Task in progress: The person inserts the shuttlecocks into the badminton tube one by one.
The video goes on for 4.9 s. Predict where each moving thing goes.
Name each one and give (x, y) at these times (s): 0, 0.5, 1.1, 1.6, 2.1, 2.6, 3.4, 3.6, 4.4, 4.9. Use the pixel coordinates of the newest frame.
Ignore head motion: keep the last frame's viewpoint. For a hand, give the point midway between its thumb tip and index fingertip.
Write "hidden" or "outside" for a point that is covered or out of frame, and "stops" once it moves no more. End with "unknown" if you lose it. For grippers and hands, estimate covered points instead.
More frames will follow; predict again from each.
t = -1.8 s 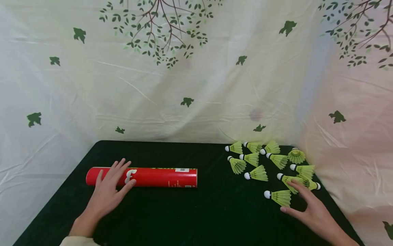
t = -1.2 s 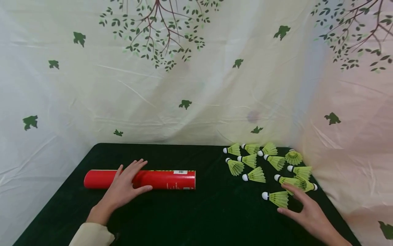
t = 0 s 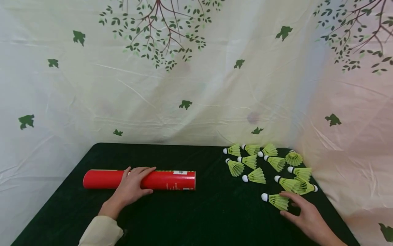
red badminton tube: (140, 180) (140, 181) (140, 183) (146, 185) (155, 187) (157, 189) stops
yellow shuttlecock: (276, 200) (276, 201) (275, 200) (268, 196) (256, 190) (239, 189) (219, 189) stops
left hand: (154, 179) (155, 181) (154, 183) (158, 183) (164, 186) (167, 188) stops
right hand: (279, 203) (281, 202) (280, 197) (275, 191) (265, 185) (248, 183) (222, 181) (219, 181) (219, 188) (217, 187)

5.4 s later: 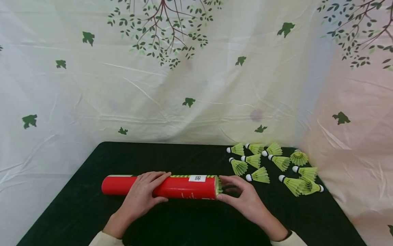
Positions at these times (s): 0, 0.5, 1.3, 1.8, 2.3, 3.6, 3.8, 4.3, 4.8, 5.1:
yellow shuttlecock: (259, 176) (259, 176) (259, 176) (259, 176) (258, 176) (257, 178) (256, 178) (254, 180) (242, 183) (233, 186)
right hand: (219, 185) (219, 187) (238, 179) (266, 166) (263, 169) (263, 174) (264, 173) (262, 173) (249, 176) (239, 179)

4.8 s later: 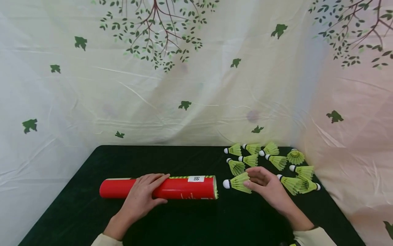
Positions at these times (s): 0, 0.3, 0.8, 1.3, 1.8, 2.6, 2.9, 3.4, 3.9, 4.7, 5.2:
yellow shuttlecock: (238, 183) (229, 187) (218, 189) (217, 187) (215, 188) (215, 187) (215, 188) hidden hidden hidden hidden
right hand: (246, 176) (236, 179) (222, 182) (219, 183) (217, 182) (219, 183) (220, 183) (225, 178) (236, 170) (241, 162) (242, 162)

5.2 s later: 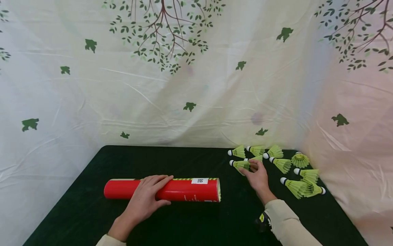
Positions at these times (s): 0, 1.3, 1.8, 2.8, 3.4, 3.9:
yellow shuttlecock: (239, 166) (240, 167) (239, 166) (234, 176) (234, 183) (228, 190)
right hand: (246, 164) (247, 165) (245, 164) (243, 172) (243, 179) (235, 184)

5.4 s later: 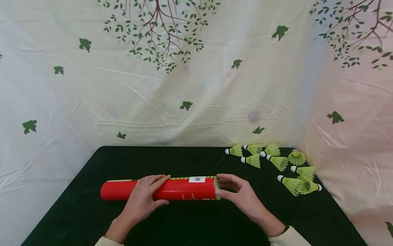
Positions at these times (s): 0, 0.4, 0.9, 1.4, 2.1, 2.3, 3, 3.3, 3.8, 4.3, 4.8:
yellow shuttlecock: (290, 184) (290, 184) (290, 184) (290, 184) (290, 184) (290, 184) (290, 182) (290, 181) (290, 182) (283, 182) (260, 181)
right hand: (218, 182) (218, 183) (218, 181) (223, 183) (267, 181) (285, 180) (300, 180) (297, 181) (297, 182) (292, 181) (271, 179)

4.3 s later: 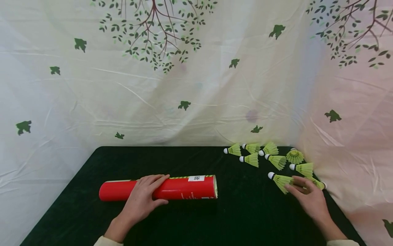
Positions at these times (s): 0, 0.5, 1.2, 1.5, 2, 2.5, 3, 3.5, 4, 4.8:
yellow shuttlecock: (281, 181) (258, 181) (228, 188) (221, 191) (220, 190) (219, 190) (219, 189) (219, 189) (218, 188) hidden
right hand: (290, 180) (269, 178) (236, 182) (225, 183) (224, 183) (222, 185) (220, 184) (219, 183) (219, 183) (227, 182)

